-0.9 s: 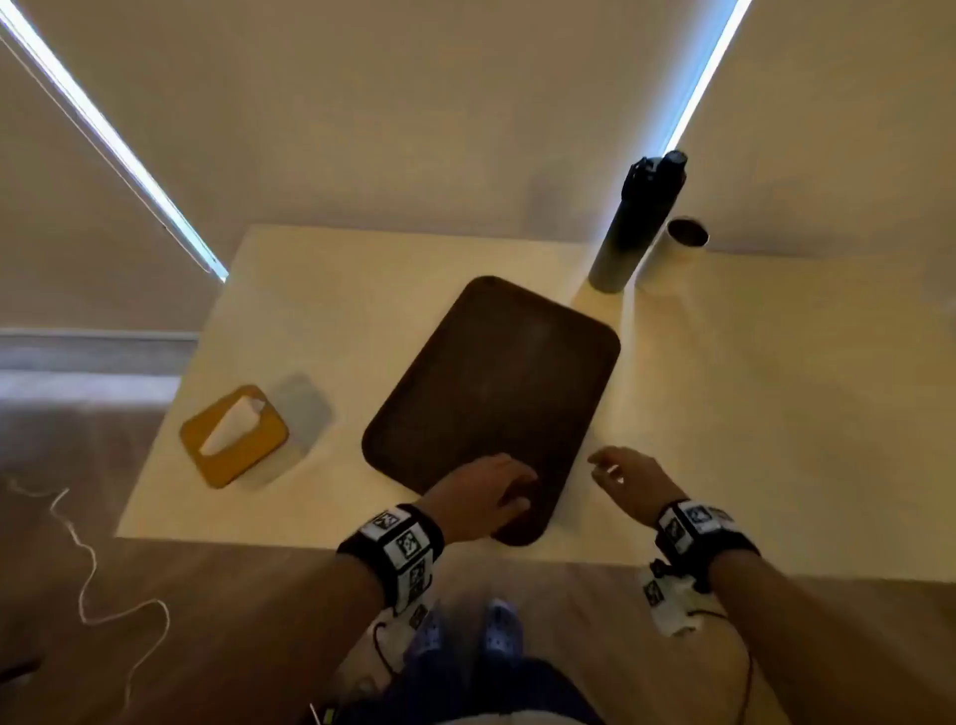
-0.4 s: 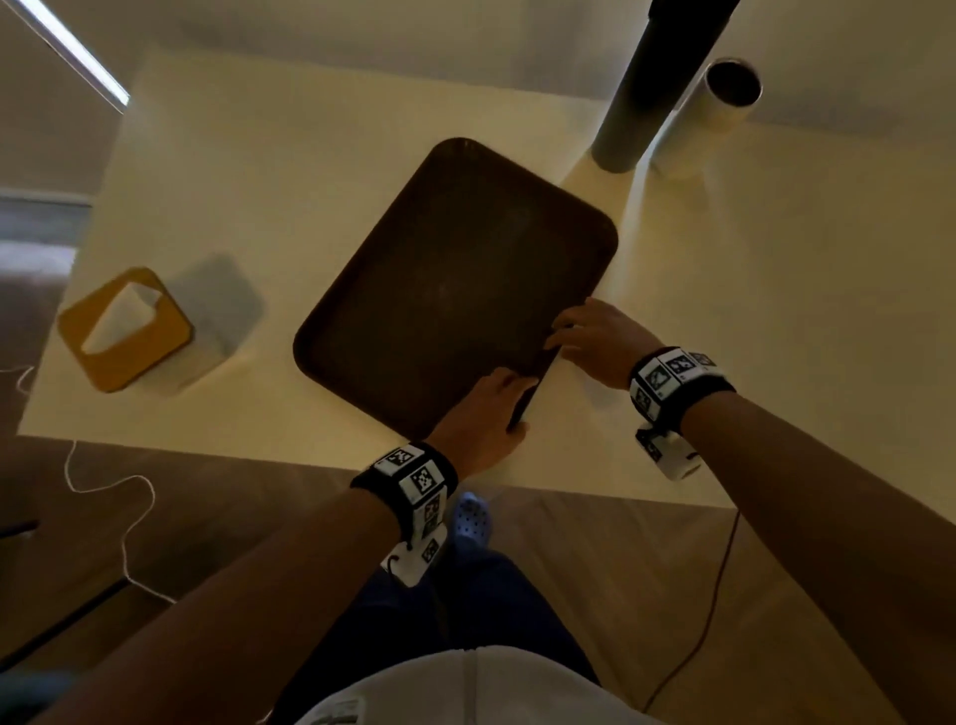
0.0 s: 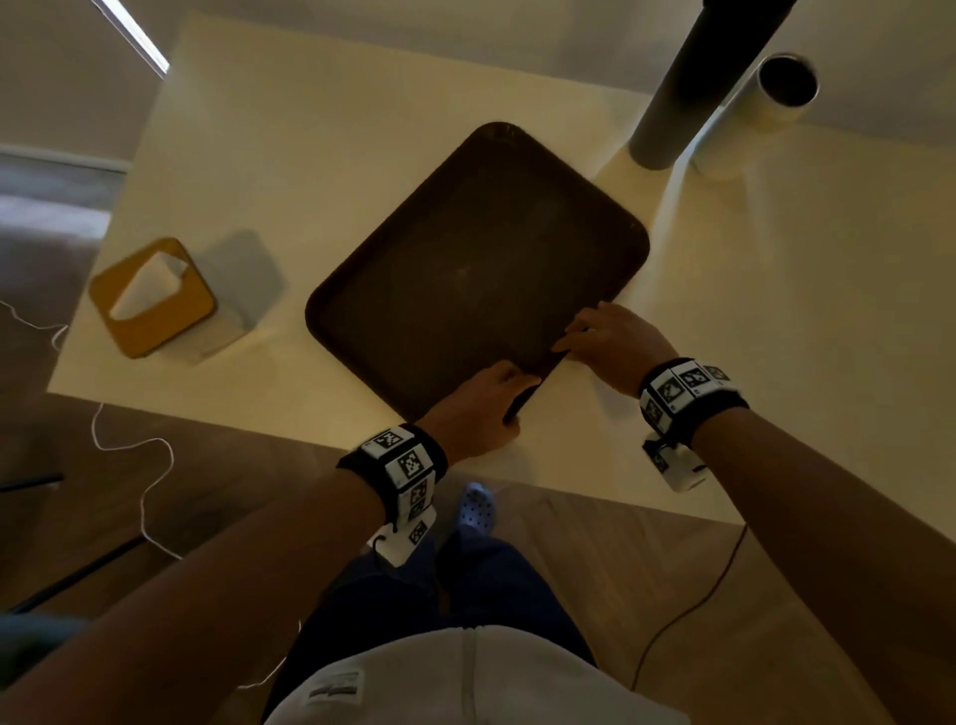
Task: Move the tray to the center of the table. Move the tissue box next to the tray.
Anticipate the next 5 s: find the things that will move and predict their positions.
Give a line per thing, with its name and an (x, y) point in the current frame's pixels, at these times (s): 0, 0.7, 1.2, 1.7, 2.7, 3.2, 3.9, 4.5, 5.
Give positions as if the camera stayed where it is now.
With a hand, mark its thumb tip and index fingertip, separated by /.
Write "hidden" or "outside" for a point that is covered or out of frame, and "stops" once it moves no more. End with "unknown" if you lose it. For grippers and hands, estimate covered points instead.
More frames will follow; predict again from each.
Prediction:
dark brown tray: (478, 281) (457, 210) (460, 193) (462, 183) (454, 165) stops
left hand: (518, 419)/(534, 376) (372, 308)/(406, 302) (354, 284)/(298, 215) (342, 269)/(312, 220) (333, 240)/(300, 193) (335, 241)/(301, 195) (231, 227)/(191, 168) (108, 354)/(89, 259) (93, 319)/(117, 243)
right hand: (574, 357)/(558, 345) (453, 319)/(450, 308) (530, 313)/(602, 276) (540, 309)/(586, 265) (533, 282)/(577, 240) (534, 280)/(578, 237) (398, 233)/(413, 179) (166, 347)/(211, 255) (140, 324)/(194, 248)

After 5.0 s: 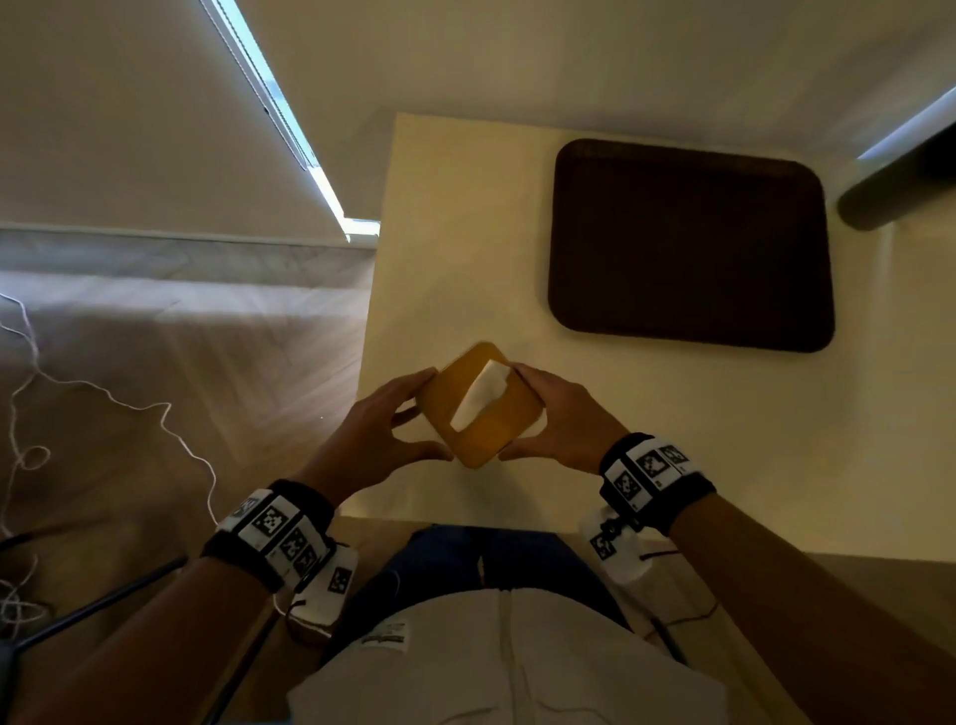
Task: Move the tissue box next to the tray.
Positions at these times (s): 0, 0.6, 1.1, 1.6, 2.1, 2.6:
tissue box with orange lid: (480, 404) (476, 159) (478, 155) (479, 154) stops
left hand: (448, 455)/(433, 370) (445, 199)/(438, 134) (443, 195)/(438, 123) (458, 198)/(422, 165) (456, 181)/(442, 143) (449, 165)/(444, 130)
right hand: (499, 455)/(508, 367) (491, 209)/(511, 137) (485, 196)/(508, 139) (522, 125)/(524, 100) (517, 121)/(507, 107) (519, 139)/(519, 121)

